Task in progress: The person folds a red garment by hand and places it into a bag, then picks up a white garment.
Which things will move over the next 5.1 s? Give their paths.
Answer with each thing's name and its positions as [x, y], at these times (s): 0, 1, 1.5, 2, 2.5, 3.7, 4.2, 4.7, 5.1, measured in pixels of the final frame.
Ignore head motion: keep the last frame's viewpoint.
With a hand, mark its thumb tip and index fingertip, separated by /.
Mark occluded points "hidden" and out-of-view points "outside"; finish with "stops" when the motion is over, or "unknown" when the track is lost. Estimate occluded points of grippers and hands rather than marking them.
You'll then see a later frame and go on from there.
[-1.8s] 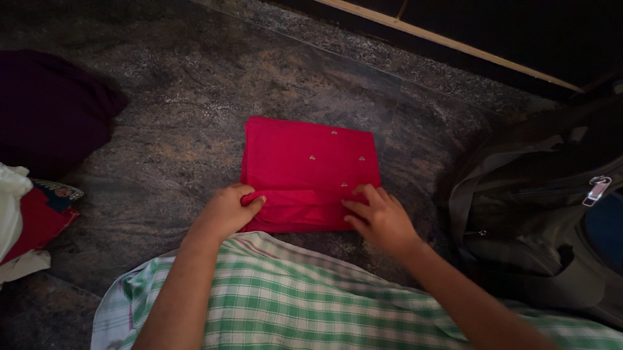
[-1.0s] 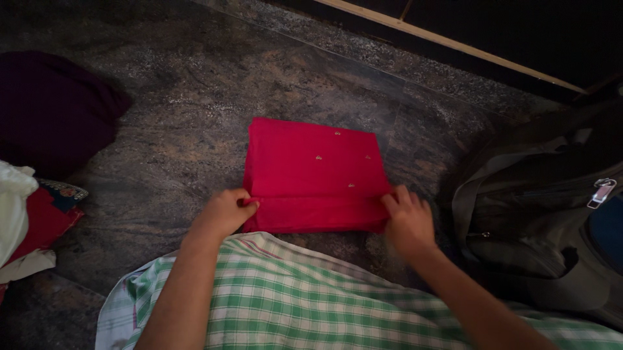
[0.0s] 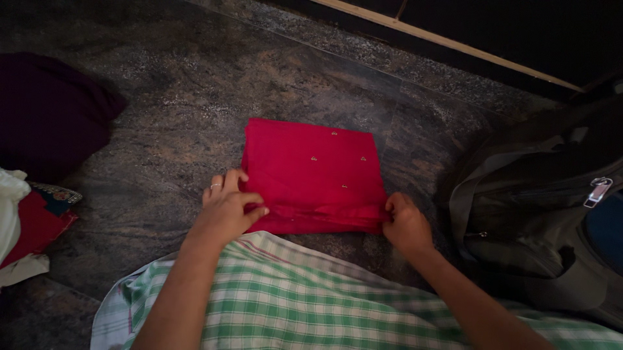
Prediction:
left hand: [270, 215]/[263, 204] [253, 207]/[269, 199] [261, 214]/[259, 210] [240, 229]/[238, 232] [241, 233]/[242, 232] [278, 238]/[269, 205] [260, 226]/[258, 220] [248, 205]/[255, 201] [244, 201]/[250, 195]
right hand: [389, 222]/[390, 209] [387, 221]/[387, 211] [385, 219]/[387, 210] [377, 231]/[368, 214] [379, 228]/[376, 211] [327, 244]/[316, 220] [274, 240]/[276, 219] [276, 221]/[275, 221] [278, 230]/[282, 224]

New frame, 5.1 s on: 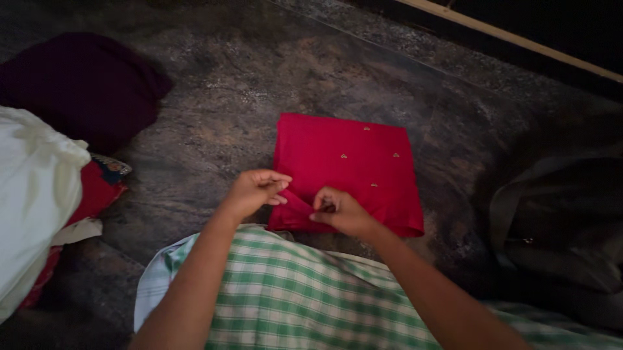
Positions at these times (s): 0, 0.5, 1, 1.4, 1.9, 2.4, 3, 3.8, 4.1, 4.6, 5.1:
left hand: [283, 184]/[289, 179] [284, 184]/[289, 178] [284, 183]/[290, 177] [299, 199]/[298, 189] [290, 184]/[294, 179] [288, 185]/[292, 181] [299, 212]/[299, 189] [274, 220]/[285, 220] [278, 225]/[284, 221] [342, 151]/[340, 128] [320, 151]/[315, 130]
right hand: [313, 216]/[318, 210] [299, 219]/[300, 213] [302, 218]/[302, 214] [307, 199]/[306, 194] [310, 224]/[309, 211] [307, 228]/[306, 217] [303, 209]/[302, 201] [422, 231]/[405, 195] [422, 246]/[408, 203] [344, 164]/[353, 138] [375, 163]/[392, 143]

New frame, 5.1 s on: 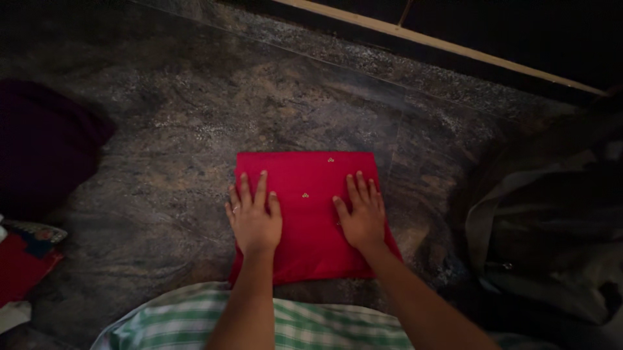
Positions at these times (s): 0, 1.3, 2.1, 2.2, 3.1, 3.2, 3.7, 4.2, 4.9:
red garment: [310, 216] [318, 221] [351, 231] [356, 230] outside outside outside outside outside
left hand: [274, 194]/[267, 172] [283, 200]/[262, 189] [304, 201]/[289, 194] [311, 199]/[295, 192] outside outside outside outside outside
right hand: [335, 199]/[351, 174] [360, 203]/[368, 183] [406, 202]/[400, 194] [412, 202]/[406, 193] outside outside outside outside outside

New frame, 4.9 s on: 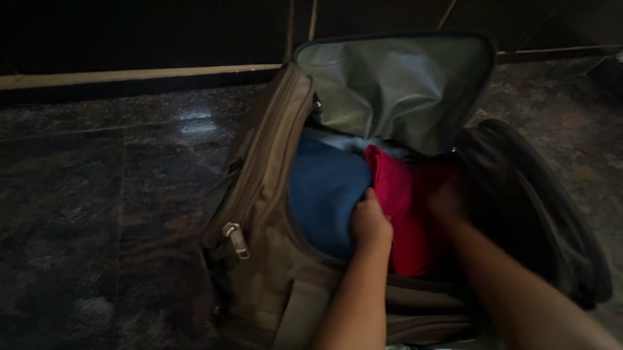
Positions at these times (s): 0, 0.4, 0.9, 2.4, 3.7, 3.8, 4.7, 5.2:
red garment: [415, 212] [414, 212] [396, 210] [394, 214] [373, 225] [370, 221] [377, 198] [378, 192]
left hand: [385, 216]/[372, 195] [391, 213]/[374, 191] [380, 210]/[368, 192] [372, 205]/[384, 174] [360, 193]/[351, 167] [361, 194]/[352, 166] [362, 246]/[372, 203] [380, 236]/[370, 197]
right hand: [430, 193]/[440, 187] [422, 192]/[431, 186] [406, 187]/[417, 181] [368, 178]/[383, 153] [392, 181]/[408, 178] [389, 183]/[404, 179] [399, 162]/[421, 155] [400, 184]/[419, 179]

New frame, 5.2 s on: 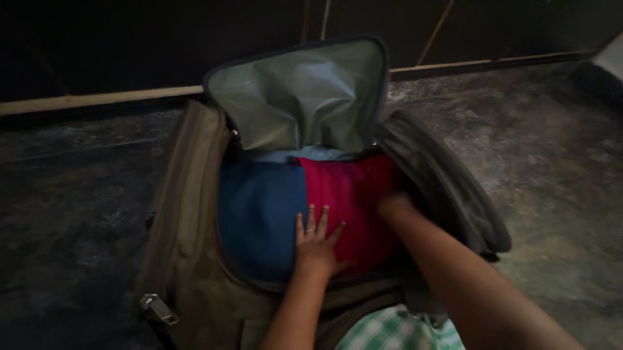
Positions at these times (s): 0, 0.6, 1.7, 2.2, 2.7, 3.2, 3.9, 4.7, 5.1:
red garment: [352, 214] [354, 222] [345, 242] [344, 236] [343, 234] [348, 225] [359, 216] [351, 223] [352, 224]
left hand: [353, 263]/[342, 224] [347, 275]/[335, 225] [340, 294]/[332, 242] [348, 284]/[337, 235] [344, 286]/[333, 235] [348, 280]/[335, 231] [358, 277]/[343, 229] [353, 270]/[338, 233] [348, 261]/[340, 235]
right hand: [375, 202]/[393, 194] [383, 230]/[395, 220] [342, 237]/[354, 213] [344, 228]/[360, 204] [344, 230]/[352, 203] [342, 224]/[351, 202] [350, 217]/[362, 193] [343, 222]/[359, 196] [346, 221]/[357, 200]

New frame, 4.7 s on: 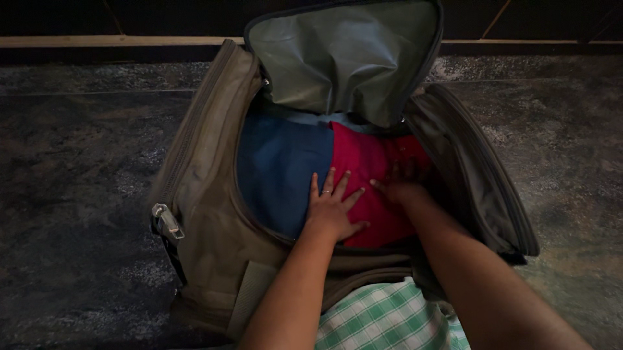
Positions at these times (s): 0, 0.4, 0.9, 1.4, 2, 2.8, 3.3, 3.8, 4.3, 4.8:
red garment: [378, 185] [379, 186] [363, 189] [354, 206] [369, 202] [350, 193] [339, 200] [334, 207] [338, 207] [328, 207]
left hand: [368, 226]/[361, 189] [365, 216]/[362, 190] [352, 220]/[349, 196] [356, 181]/[343, 149] [376, 188]/[367, 150] [352, 207]/[347, 177] [339, 214]/[334, 182] [332, 214]/[326, 182] [337, 204]/[332, 181] [324, 207]/[322, 184]
right hand: [370, 185]/[394, 163] [374, 185]/[391, 167] [357, 184]/[378, 160] [358, 162]/[382, 149] [393, 148]/[411, 145] [383, 191]/[398, 181] [377, 202]/[393, 189] [364, 205]/[380, 189] [367, 214]/[381, 195] [329, 186]/[352, 157]

